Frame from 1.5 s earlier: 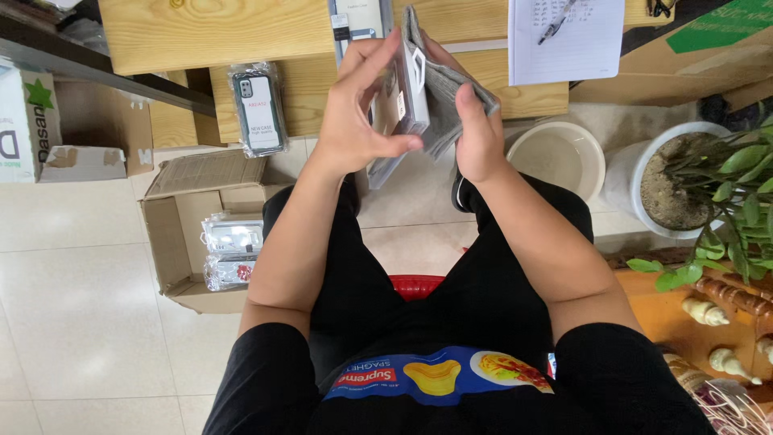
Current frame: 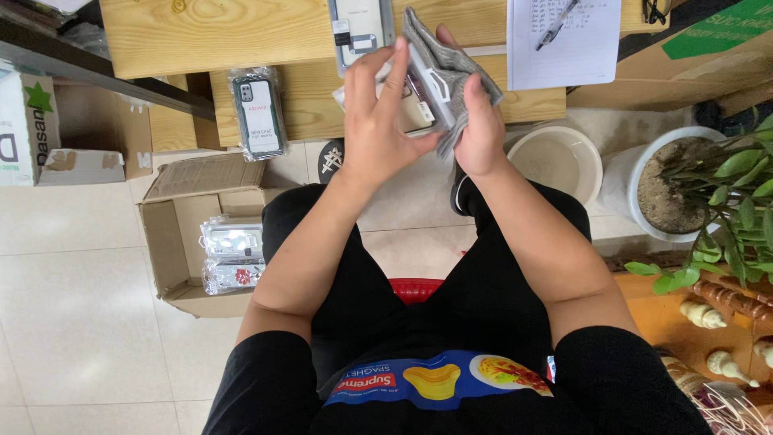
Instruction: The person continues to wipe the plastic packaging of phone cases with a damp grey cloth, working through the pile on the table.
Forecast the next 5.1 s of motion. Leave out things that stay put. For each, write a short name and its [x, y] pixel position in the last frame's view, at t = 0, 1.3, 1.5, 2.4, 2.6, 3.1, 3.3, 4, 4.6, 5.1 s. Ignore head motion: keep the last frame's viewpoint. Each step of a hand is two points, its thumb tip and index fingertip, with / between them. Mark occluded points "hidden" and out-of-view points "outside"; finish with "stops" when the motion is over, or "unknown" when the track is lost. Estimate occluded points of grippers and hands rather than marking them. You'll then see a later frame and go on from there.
grey cloth: [452, 70] [431, 91] [420, 91] [407, 69] [422, 82] [400, 76] [412, 111] [438, 99] [464, 83] [449, 28]
clear IRIS phone case package: [408, 97] [359, 87] [349, 87] [340, 102] [353, 119] [346, 90] [341, 74] [380, 83] [345, 97] [332, 96]
white plastic hang tab: [440, 85] [419, 61] [405, 48] hidden hidden hidden [373, 40] [405, 67] [323, 4] [304, 5]
left hand: [452, 119]/[400, 50] [421, 101]/[373, 39] [400, 72]/[361, 29] [416, 94]/[366, 20] [440, 116]/[420, 51] [396, 110]/[340, 23] [389, 97]/[313, 10] [427, 115]/[355, 25] [288, 67]/[334, 13] [268, 66]/[321, 14]
right hand: [473, 82]/[441, 37] [425, 104]/[431, 61] [415, 114]/[421, 75] [404, 124]/[392, 74] [414, 103]/[406, 48] [402, 130]/[391, 92] [426, 120]/[399, 100] [459, 83]/[413, 60] [515, 44]/[479, 50] [466, 15]/[461, 15]

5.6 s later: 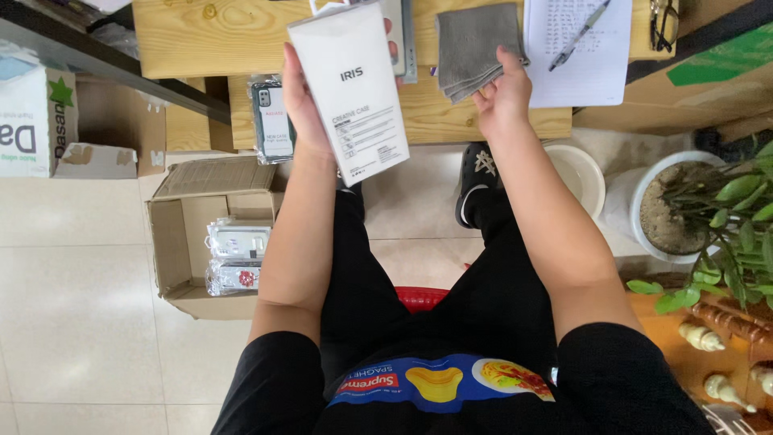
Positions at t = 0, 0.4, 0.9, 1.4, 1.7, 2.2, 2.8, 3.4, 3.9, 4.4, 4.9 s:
clear IRIS phone case package: [350, 92] [359, 104] [394, 121] [405, 149] [424, 153] [431, 129] [438, 127] [423, 111] [410, 111] stops
white plastic hang tab: [329, 5] [340, 13] [408, 36] [441, 75] [456, 82] [447, 76] [454, 90] [475, 97] [508, 120] [507, 120] [497, 120]
left hand: [286, 53]/[366, 18] [291, 66]/[370, 24] [361, 67]/[414, 45] [395, 87]/[448, 66] [422, 124]/[455, 68] [448, 145]/[438, 66] [450, 160]/[448, 74] [413, 149]/[418, 60] [387, 121]/[399, 42] [393, 117]/[410, 46] [393, 114]/[411, 46]
right hand: [501, 56]/[498, 61] [496, 62]/[499, 65] [442, 94]/[447, 64] [463, 98]/[454, 101] [492, 88]/[485, 96] [463, 103]/[456, 71] [459, 117]/[467, 83] [485, 123]/[482, 86] [542, 133]/[502, 100] [542, 133]/[503, 103] [528, 136]/[495, 105]

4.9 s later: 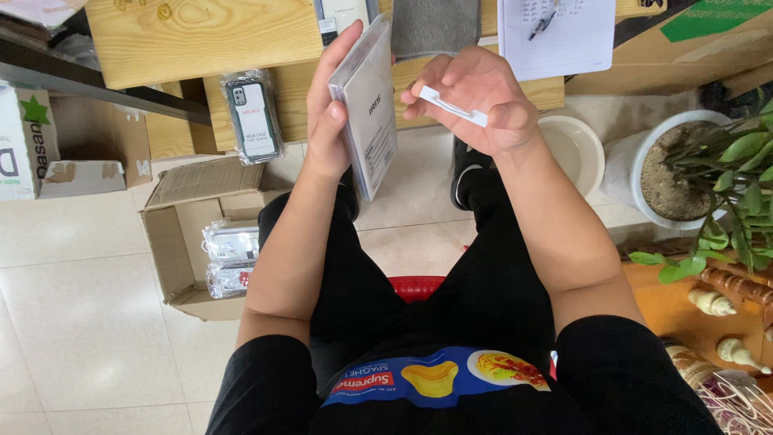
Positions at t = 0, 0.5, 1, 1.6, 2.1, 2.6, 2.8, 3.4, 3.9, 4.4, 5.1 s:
clear IRIS phone case package: [367, 109] [365, 107] [365, 107] [365, 109] [383, 117] [394, 117] [389, 113] [369, 76] [360, 73] [371, 76] [393, 154]
white plastic hang tab: [453, 106] [437, 127] [437, 127] [447, 98] [412, 82] [406, 80] [396, 81] [402, 74] [414, 80] [421, 79] [397, 64]
left hand: [338, 112]/[357, 33] [338, 110]/[358, 32] [339, 110]/[358, 34] [342, 103]/[358, 31] [373, 122]/[385, 46] [422, 158]/[408, 60] [419, 156]/[400, 53] [430, 109]/[382, 42] [427, 96]/[399, 50] [425, 100]/[398, 48] [381, 126]/[415, 71]
right hand: [488, 121]/[449, 90] [469, 146]/[434, 109] [469, 147]/[435, 109] [478, 103]/[439, 84] [423, 105]/[416, 59] [418, 112]/[441, 36] [413, 111]/[431, 39] [422, 95]/[425, 37] [420, 89]/[427, 54] [427, 87]/[433, 50] [409, 95]/[410, 81]

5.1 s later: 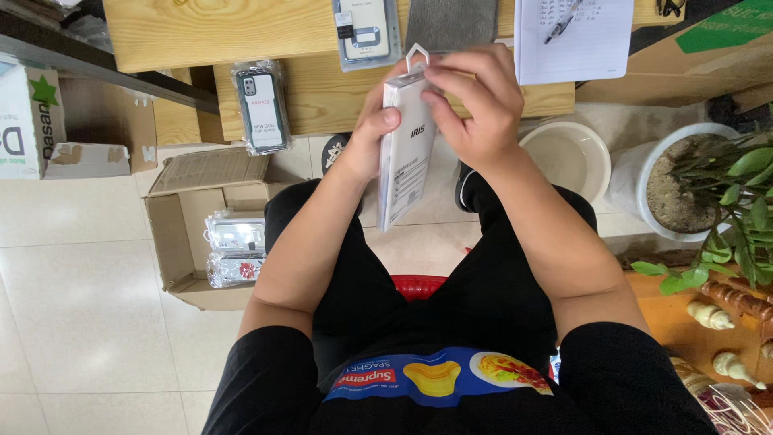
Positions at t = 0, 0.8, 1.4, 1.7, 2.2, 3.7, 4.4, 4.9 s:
grey cloth: [452, 22] [452, 22] [452, 22] [452, 22] [452, 22] [448, 17] [351, 123] [397, 124]
clear IRIS phone case package: [407, 147] [399, 143] [408, 141] [409, 143] [404, 142] [379, 96] [340, 67] [304, 67]
white plastic hang tab: [417, 57] [417, 51] [424, 46] [427, 49] [428, 52] outside hidden hidden
left hand: [397, 118]/[433, 66] [389, 108]/[426, 60] [389, 99]/[403, 59] [383, 91]/[407, 71] [385, 90]/[411, 70] [335, 40]/[398, 28] [275, 33]/[357, 10] [252, 28]/[273, 2]
right hand: [427, 88]/[429, 75] [422, 89]/[424, 93] [436, 86]/[433, 90] [440, 83]/[437, 89] [430, 81]/[446, 89] [442, 76]/[453, 64] [350, 186]/[325, 140] [426, 100]/[401, 99]

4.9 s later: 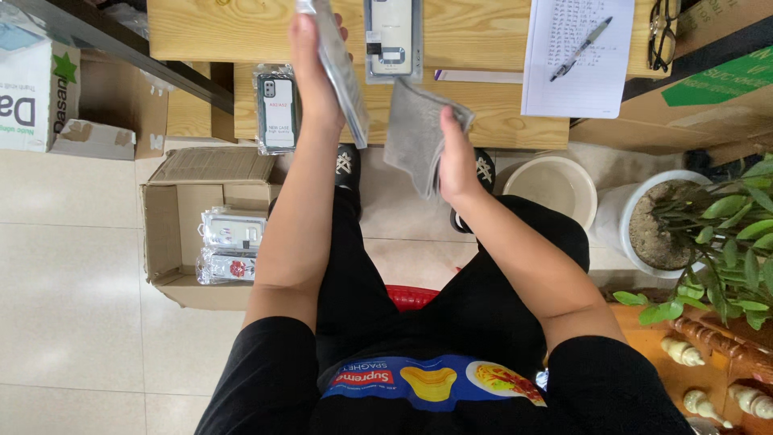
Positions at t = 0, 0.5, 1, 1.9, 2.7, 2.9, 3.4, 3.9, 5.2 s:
grey cloth: [422, 133] [482, 91] [478, 85] [480, 88] [501, 76] [503, 77] [495, 79] [496, 80] [469, 69]
clear IRIS phone case package: [341, 73] [441, 92] [439, 101] [424, 94] [390, 48] [405, 40] [403, 39] [398, 40] [408, 44]
white plastic hang tab: hidden [462, 85] [466, 90] [433, 23] hidden hidden hidden hidden hidden
left hand: [304, 31]/[319, 12] [460, 147]/[434, 45] [464, 150]/[433, 53] [443, 88]/[390, 40] [357, 39]/[355, 8] [370, 16]/[373, 17] [404, 95]/[390, 22] [388, 91]/[387, 24] [469, 100]/[469, 64]
right hand: [448, 115]/[422, 113] [496, 97]/[459, 72] [494, 85]/[461, 67] [494, 78]/[468, 70] [548, 52]/[514, 51] [551, 56]/[520, 53] [541, 56]/[515, 54] [538, 57]/[514, 54] [482, 64]/[475, 61]

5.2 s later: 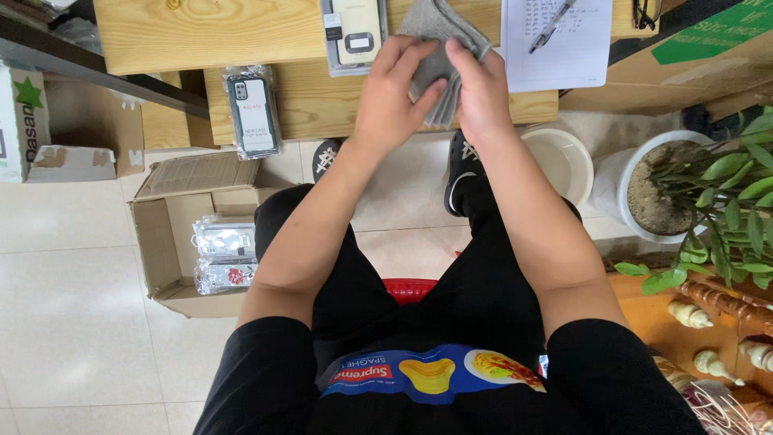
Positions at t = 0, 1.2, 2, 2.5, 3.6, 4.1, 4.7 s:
grey cloth: [437, 54] [418, 43] [424, 42] [429, 48] [424, 28] [415, 46] [407, 32]
left hand: [442, 87]/[437, 49] [318, 9]/[325, 25] [331, 23]/[319, 40] [328, 19]/[339, 19] [325, 14]/[317, 15] [312, 40]/[315, 12] [306, 9]/[295, 33]
right hand: [451, 47]/[445, 44] [526, 2]/[549, 49] outside/[557, 40] outside/[542, 28] [525, 18]/outside [505, 38]/[526, 50] [510, 17]/[534, 50]

